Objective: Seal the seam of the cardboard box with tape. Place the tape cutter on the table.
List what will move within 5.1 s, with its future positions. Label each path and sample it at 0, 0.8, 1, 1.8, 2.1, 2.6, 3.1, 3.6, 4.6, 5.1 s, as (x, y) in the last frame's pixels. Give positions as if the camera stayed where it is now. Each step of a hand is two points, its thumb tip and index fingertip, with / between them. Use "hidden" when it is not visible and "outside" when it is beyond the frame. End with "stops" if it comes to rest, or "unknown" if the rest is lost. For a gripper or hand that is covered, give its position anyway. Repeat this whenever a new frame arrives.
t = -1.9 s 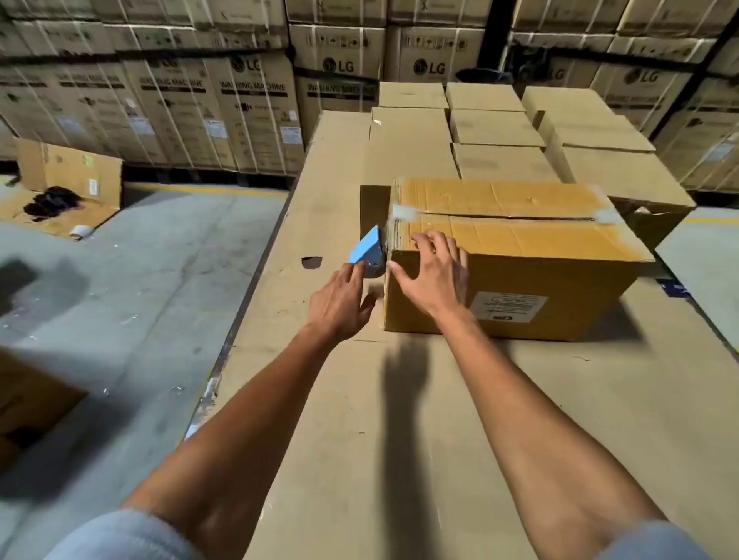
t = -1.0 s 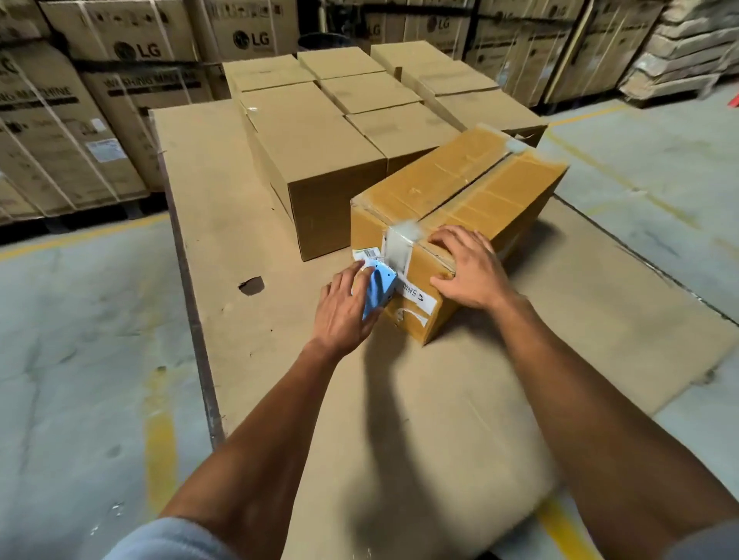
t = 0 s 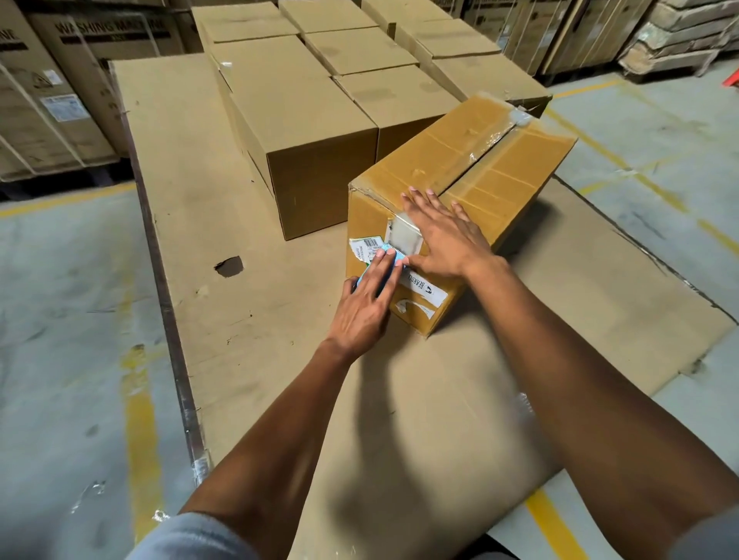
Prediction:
blue tape cutter with tape roll: (385, 263) (387, 266) (389, 267) (395, 333) (389, 307) (369, 308) (361, 327) (370, 311) (320, 317) (305, 327)
left hand: (378, 303)/(396, 259) (390, 310)/(394, 261) (389, 312)/(395, 261) (386, 351)/(388, 315) (386, 330)/(383, 292) (360, 296)/(361, 263) (340, 298)/(358, 271) (395, 306)/(369, 250) (299, 334)/(316, 308) (297, 338)/(296, 321)
right hand: (403, 259)/(406, 190) (399, 261)/(402, 190) (398, 262)/(402, 189) (399, 268)/(402, 185) (395, 264)/(402, 186) (400, 267)/(378, 218) (366, 268)/(362, 259) (373, 264)/(368, 265) (345, 305)/(335, 307) (329, 328)/(323, 325)

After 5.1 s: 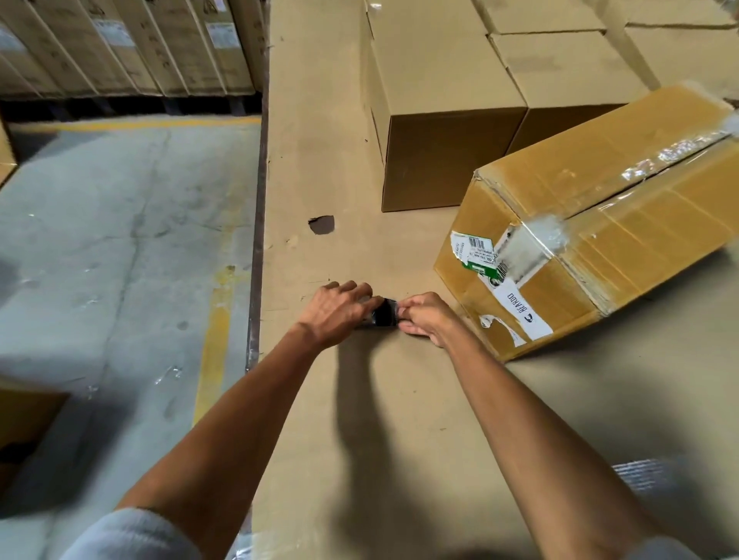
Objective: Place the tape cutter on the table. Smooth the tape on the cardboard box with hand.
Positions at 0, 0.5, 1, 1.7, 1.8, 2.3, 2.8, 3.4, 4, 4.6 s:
blue tape cutter with tape roll: (380, 313) (379, 312) (363, 308) stops
left hand: (369, 318)/(373, 300) (361, 335)/(369, 290) (355, 316)/(363, 276) (548, 274)/(536, 221) (560, 279)/(540, 226) (545, 289)/(513, 247) (552, 296)/(527, 251) (571, 302)/(547, 253) (540, 303)/(530, 260) (531, 298)/(513, 260)
right hand: (403, 317)/(398, 312) (396, 312)/(394, 308) (408, 301)/(401, 299) (568, 223)/(555, 196) (568, 244)/(550, 212) (567, 254)/(559, 212) (579, 248)/(568, 213) (575, 250)/(566, 214) (579, 265)/(563, 228) (567, 251)/(558, 210)

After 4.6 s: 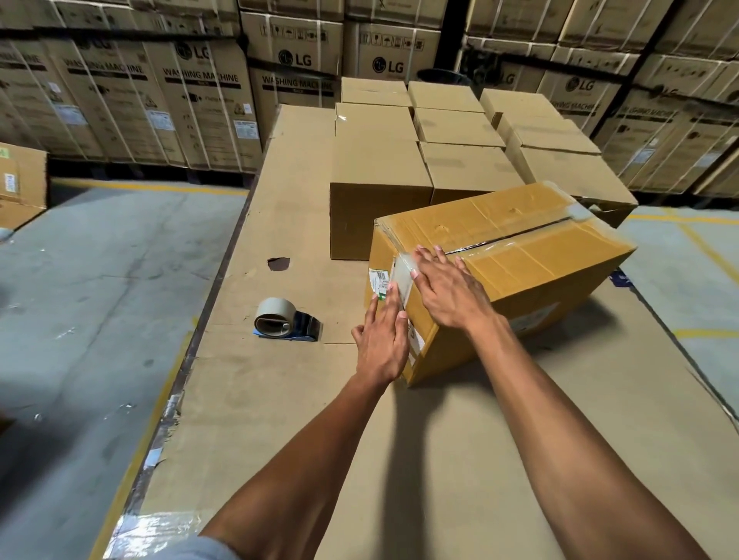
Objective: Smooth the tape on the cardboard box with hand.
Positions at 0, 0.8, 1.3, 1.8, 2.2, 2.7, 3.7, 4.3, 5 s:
left hand: (401, 310)/(394, 284) (408, 295)/(396, 267) (412, 299)/(400, 268) (406, 308)/(401, 276) (411, 309)/(405, 272) (420, 312)/(409, 277) (409, 300)/(399, 265) (411, 295)/(397, 259) (413, 294)/(394, 264)
right hand: (416, 271)/(418, 246) (416, 271)/(409, 249) (424, 272)/(417, 261) (426, 274)/(421, 268) (431, 289)/(423, 271) (437, 292)/(424, 265) (426, 290)/(415, 255) (418, 287)/(411, 247) (413, 282)/(412, 247)

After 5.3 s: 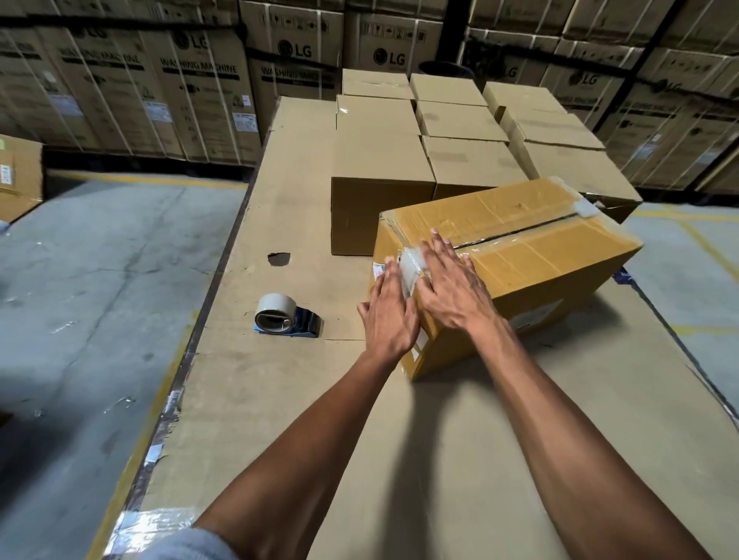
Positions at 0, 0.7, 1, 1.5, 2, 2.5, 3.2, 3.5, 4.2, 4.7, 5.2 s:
orange-brown cardboard box with labels: (503, 267) (503, 267) (503, 267) (503, 267) (499, 274) (472, 269) (461, 254) (463, 254) (481, 254) stops
left hand: (413, 293)/(393, 261) (423, 296)/(403, 256) (416, 330)/(402, 287) (418, 331)/(405, 289) (468, 309)/(464, 280) (395, 280)/(396, 245) (402, 263)/(415, 226) (389, 275)/(399, 229) (275, 305)/(274, 274) (284, 310)/(281, 290) (283, 308)/(280, 291)
right hand: (418, 276)/(423, 238) (434, 281)/(424, 249) (435, 286)/(439, 253) (433, 283)/(444, 252) (485, 279)/(490, 260) (457, 279)/(487, 239) (457, 263)/(477, 229) (439, 270)/(460, 235) (316, 297)/(314, 280) (311, 316)/(313, 323) (315, 320)/(315, 326)

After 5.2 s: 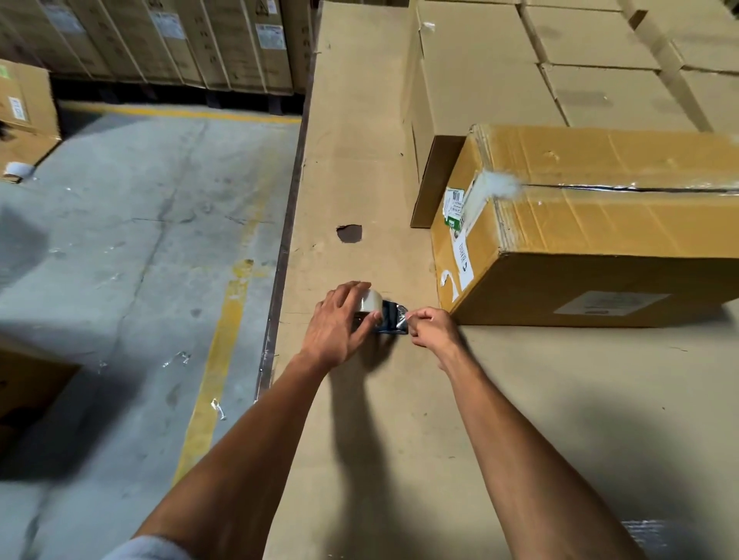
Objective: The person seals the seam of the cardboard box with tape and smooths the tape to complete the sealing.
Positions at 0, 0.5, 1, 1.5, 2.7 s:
left hand: (376, 312)/(366, 286) (382, 312)/(380, 294) (364, 304)/(371, 292) (384, 313)/(374, 291) (367, 305)/(356, 275)
right hand: (405, 318)/(405, 325) (412, 326)/(402, 322) (411, 325)/(408, 321) (417, 327)/(416, 324) (426, 309)/(419, 304)

